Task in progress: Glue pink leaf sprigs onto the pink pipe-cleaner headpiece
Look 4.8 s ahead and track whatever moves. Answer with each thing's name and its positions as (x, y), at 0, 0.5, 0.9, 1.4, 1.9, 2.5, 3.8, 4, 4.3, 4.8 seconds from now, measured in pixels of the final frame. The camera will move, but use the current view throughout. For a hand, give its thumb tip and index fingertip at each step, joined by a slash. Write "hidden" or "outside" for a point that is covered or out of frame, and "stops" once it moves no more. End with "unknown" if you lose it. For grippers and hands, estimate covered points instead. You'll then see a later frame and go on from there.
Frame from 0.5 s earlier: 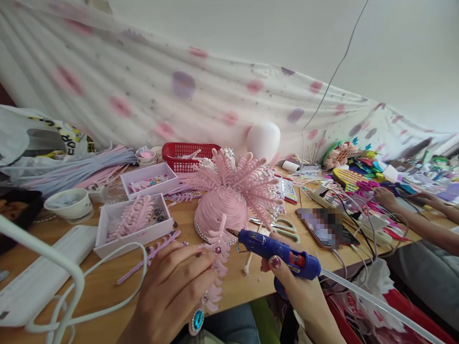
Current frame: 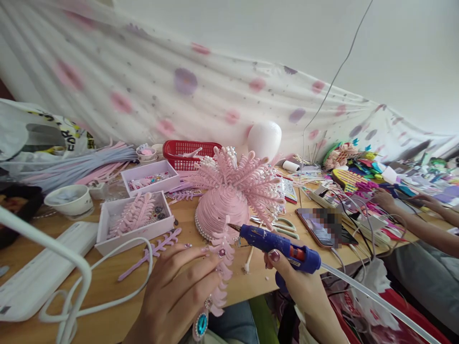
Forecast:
pink leaf sprig with blue gem: (220, 268) (220, 272) (219, 271) (223, 276) (222, 273) (221, 270) (218, 271) (221, 272) (217, 272) (210, 219)
blue hot glue gun: (280, 247) (281, 245) (280, 252) (284, 245) (284, 252) (286, 258) (316, 260) (328, 258) (319, 228) (307, 226)
left hand: (201, 291)/(222, 278) (201, 297)/(218, 283) (205, 294)/(218, 283) (207, 303)/(220, 287) (206, 301)/(217, 285) (204, 293)/(219, 284) (202, 293)/(215, 285) (205, 294)/(223, 285) (194, 290)/(218, 288) (202, 231)/(209, 230)
right hand: (264, 246)/(269, 263) (264, 244)/(269, 252) (266, 257)/(262, 255) (269, 246)/(276, 260) (270, 256)/(270, 247) (278, 264)/(267, 244) (300, 256)/(298, 272) (310, 251)/(313, 269) (307, 221)/(306, 232) (310, 260)/(311, 268)

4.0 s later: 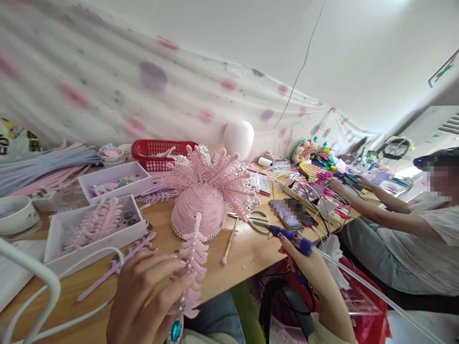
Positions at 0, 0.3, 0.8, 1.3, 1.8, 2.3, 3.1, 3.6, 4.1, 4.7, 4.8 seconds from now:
pink leaf sprig with blue gem: (192, 268) (188, 269) (180, 217) (163, 153) (168, 141) (193, 157) (208, 157) stops
blue hot glue gun: (293, 240) (287, 215) (277, 214) stops
left hand: (174, 292)/(194, 280) (165, 291)/(189, 284) (171, 231)/(178, 229) (164, 159)/(169, 154) (166, 145)/(165, 136) (188, 157)/(189, 154) (209, 160)/(208, 159) (206, 161)/(211, 150) stops
right hand: (278, 236)/(282, 251) (276, 210)/(277, 220) (279, 244)/(281, 251) (251, 179)/(251, 181) (199, 147)/(199, 147) (210, 151)/(208, 147) (216, 149)/(212, 147) (216, 140)/(211, 146) (213, 149)/(212, 148) (265, 212)/(267, 228) (248, 221)/(253, 241)

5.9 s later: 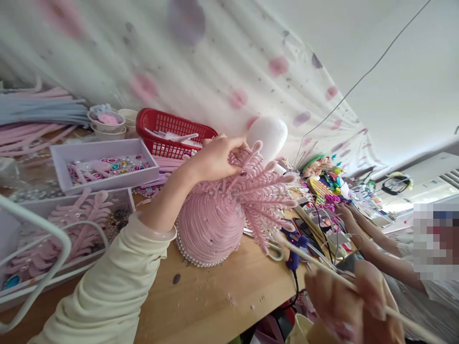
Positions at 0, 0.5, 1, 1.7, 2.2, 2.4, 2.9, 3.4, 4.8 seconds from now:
wooden stick with white tip: (351, 286) (286, 238) (271, 234) (273, 238) (270, 243) (270, 244) (268, 241) (271, 245) (259, 242)
left hand: (243, 171)/(247, 154) (244, 171)/(250, 154) (245, 167)/(253, 156) (246, 167)/(252, 153) (245, 165)/(253, 154) (250, 165)/(255, 154) (248, 164)/(251, 147) (241, 163)/(250, 146) (243, 163)/(253, 143)
right hand: outside/(343, 312) (279, 212)/(254, 226) (272, 211)/(246, 227) (268, 212)/(243, 225) (265, 216)/(243, 227) (266, 216)/(244, 227) (261, 213)/(241, 223) (264, 214)/(243, 224) (246, 220)/(241, 231)

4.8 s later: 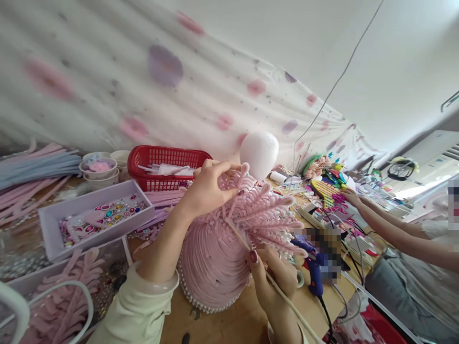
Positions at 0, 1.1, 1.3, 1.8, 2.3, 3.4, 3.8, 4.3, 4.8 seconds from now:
wooden stick with white tip: (271, 280) (272, 280) (274, 282) (275, 282) (268, 273) (263, 269) (265, 277) (270, 282) (266, 282)
right hand: (251, 253)/(248, 267) (264, 247)/(249, 268) (263, 246)/(250, 268) (265, 246)/(251, 266) (253, 245)/(253, 241) (247, 248)/(247, 251) (247, 250)/(247, 258) (261, 258)/(259, 252) (251, 262)/(252, 261)

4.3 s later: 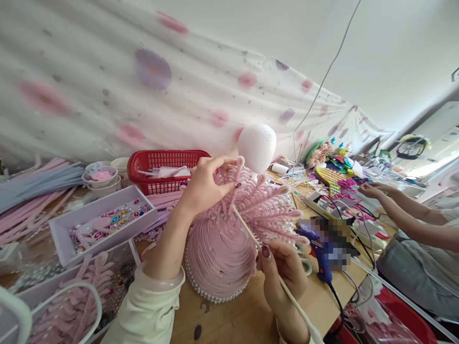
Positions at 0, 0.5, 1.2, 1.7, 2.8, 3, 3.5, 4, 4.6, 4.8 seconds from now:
wooden stick with white tip: (274, 272) (270, 273) (274, 276) (274, 274) (269, 272) (267, 266) (261, 265) (262, 261) (258, 260) (259, 264)
left hand: (232, 183)/(238, 162) (231, 183)/(238, 162) (232, 183)/(237, 162) (231, 183)/(237, 161) (230, 181)/(234, 161) (230, 181)/(230, 161) (228, 180)/(226, 158) (210, 211)/(197, 189) (231, 261)/(224, 232) (234, 257)/(227, 225)
right hand: (264, 249)/(262, 244) (254, 254)/(255, 253) (262, 262)/(255, 262) (259, 255)/(253, 257) (258, 259)/(249, 258) (257, 251)/(246, 250) (253, 257)/(241, 254) (251, 249)/(238, 241) (251, 251)/(239, 238) (254, 253)/(241, 237)

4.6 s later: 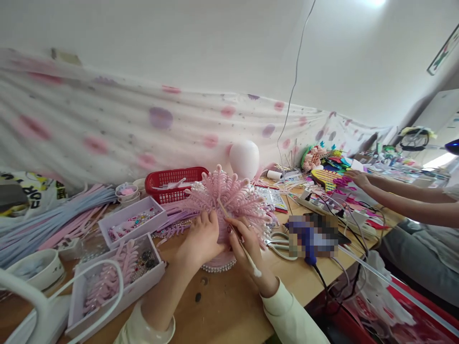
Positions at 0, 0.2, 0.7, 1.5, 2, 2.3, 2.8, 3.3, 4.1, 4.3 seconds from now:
wooden stick with white tip: (237, 237) (238, 239) (240, 247) (239, 241) (244, 244) (247, 249) (242, 241) (247, 236) (244, 242) (247, 245)
left hand: (221, 243)/(216, 223) (224, 242)/(218, 218) (225, 237)/(215, 216) stops
right hand: (233, 232)/(223, 222) (234, 231)/(224, 221) (234, 233)/(222, 226) (233, 232)/(222, 226) (234, 231)/(224, 228) (235, 232)/(226, 230) (234, 226)/(225, 223) (236, 227)/(227, 226) (236, 230)/(230, 235) (239, 233)/(231, 238)

